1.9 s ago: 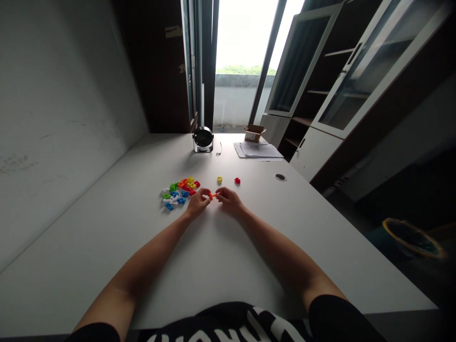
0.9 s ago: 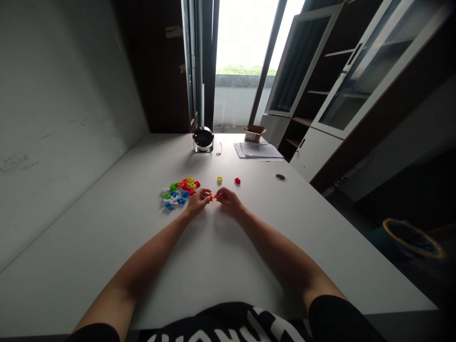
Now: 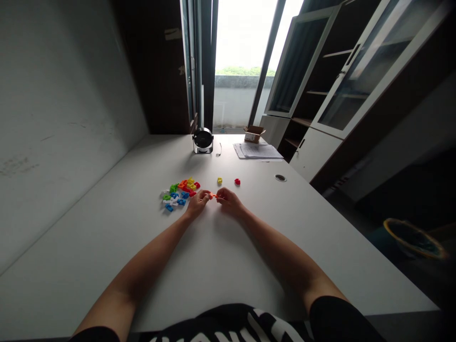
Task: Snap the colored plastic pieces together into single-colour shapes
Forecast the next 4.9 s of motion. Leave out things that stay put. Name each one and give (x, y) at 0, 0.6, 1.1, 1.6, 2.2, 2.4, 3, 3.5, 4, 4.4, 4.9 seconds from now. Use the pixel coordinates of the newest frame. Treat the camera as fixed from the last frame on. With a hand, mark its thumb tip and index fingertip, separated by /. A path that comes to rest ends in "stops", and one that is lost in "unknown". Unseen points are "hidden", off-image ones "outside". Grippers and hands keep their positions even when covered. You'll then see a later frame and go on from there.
orange plastic piece: (213, 197) (215, 198) (214, 197) (216, 195) (218, 193) (245, 176) (258, 181) (258, 180) (262, 180) stops
left hand: (210, 196)/(211, 194) (214, 199)/(213, 195) (213, 198)/(213, 194) (214, 200)/(214, 194) (213, 201)/(213, 194) (213, 203)/(216, 199) (214, 205)/(217, 204) stops
right hand: (217, 200)/(219, 197) (217, 197)/(219, 195) (217, 199)/(219, 196) (218, 198)/(220, 196) (222, 194)/(223, 192) (248, 180)/(248, 179) (258, 185)/(257, 184) (254, 186)/(256, 182) (255, 187)/(259, 183) stops

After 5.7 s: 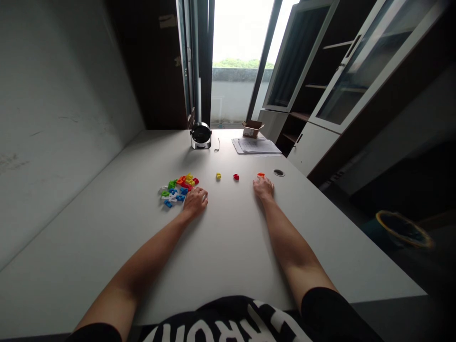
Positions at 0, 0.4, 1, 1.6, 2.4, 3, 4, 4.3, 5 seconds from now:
left hand: (207, 199)/(208, 196) (207, 199)/(208, 196) (207, 198)/(208, 196) (183, 185)/(185, 184) (176, 191)/(174, 189) (182, 187)/(182, 185) (210, 198)/(212, 190) (210, 195)/(210, 195) (209, 198)/(209, 194)
right hand: (255, 181)/(258, 177) (255, 181)/(259, 176) (255, 181)/(258, 176) (257, 181)/(259, 176) (250, 174)/(250, 172) (215, 200)/(213, 202) (213, 197)/(214, 196) stops

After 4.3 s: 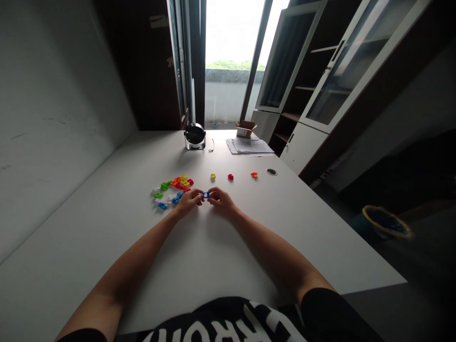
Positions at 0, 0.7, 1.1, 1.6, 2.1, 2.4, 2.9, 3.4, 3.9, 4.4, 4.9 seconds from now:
blue plastic piece: (205, 196) (205, 197) (206, 196) (206, 198) (206, 194) (206, 195) (212, 192) stops
left hand: (204, 195)/(205, 195) (203, 199)/(203, 195) (204, 197)/(205, 193) (204, 196)/(205, 198) (205, 199)/(204, 195) (204, 198)/(202, 196) (198, 195)/(198, 196) (192, 195)/(193, 196) (190, 195)/(190, 193) (189, 195)/(190, 191) (180, 193)/(181, 187)
right hand: (208, 200)/(208, 194) (207, 198)/(207, 196) (207, 198)/(209, 196) (208, 200)/(205, 199) (208, 197)/(208, 193) (209, 198)/(208, 194) (216, 195)/(211, 191) stops

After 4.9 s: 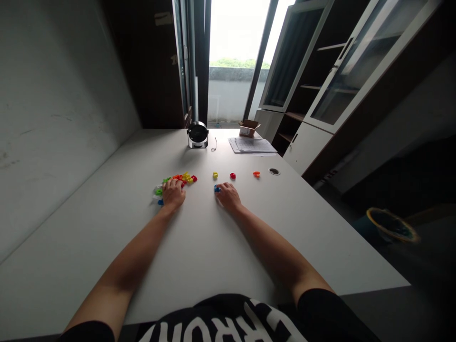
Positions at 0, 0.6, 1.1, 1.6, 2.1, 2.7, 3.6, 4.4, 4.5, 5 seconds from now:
green plastic piece: hidden hidden (170, 184) (180, 183) (205, 192) (208, 195) (208, 193) (207, 194) (208, 193) (239, 184)
left hand: (183, 190)/(184, 184) (167, 183)/(168, 180) (167, 186)/(170, 182) (182, 180)/(183, 180) (203, 191)/(204, 189) (206, 193)/(207, 193) (206, 195)/(207, 190) (207, 195)/(207, 192) (207, 196)/(207, 191) (204, 198)/(207, 195)
right hand: (219, 193)/(217, 188) (218, 193)/(216, 188) (219, 193)/(216, 188) (219, 190)/(216, 188) (210, 193)/(210, 195) (210, 197)/(210, 195) (210, 195)/(210, 190) (210, 195)/(209, 194) (210, 196)/(209, 194) (236, 185)/(238, 184)

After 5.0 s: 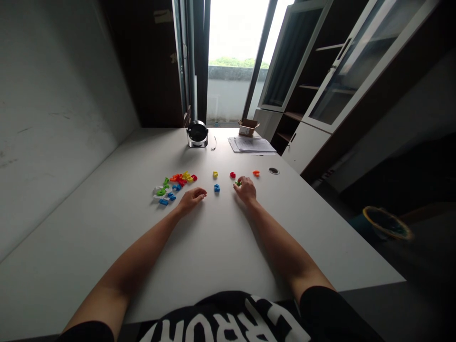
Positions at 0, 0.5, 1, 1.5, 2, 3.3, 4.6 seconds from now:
left hand: (205, 197)/(207, 194) (206, 198)/(208, 196) (206, 199)/(209, 198) (190, 193)/(190, 187) (185, 190)/(180, 183) (177, 185)/(173, 181) (168, 176)/(171, 177)
right hand: (237, 184)/(238, 183) (236, 186)/(238, 187) (236, 183)/(238, 185) (234, 181)/(233, 183) (231, 183)/(231, 185) (228, 184)/(228, 188) (221, 195)/(223, 199)

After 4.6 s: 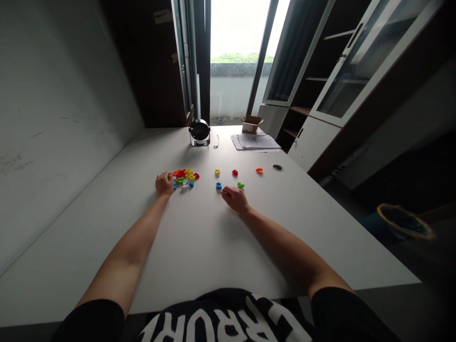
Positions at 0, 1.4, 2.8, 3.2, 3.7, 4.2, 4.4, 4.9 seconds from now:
white plastic piece: hidden hidden (171, 179) (172, 179) (175, 178) (207, 185) (212, 189) (216, 193)
left hand: (170, 175)/(173, 176) (181, 186)/(185, 179) (172, 181)/(171, 176) (173, 182)/(175, 176) (178, 178)/(178, 173) (208, 186)/(207, 180) (211, 190)/(210, 186) (214, 196)/(215, 195)

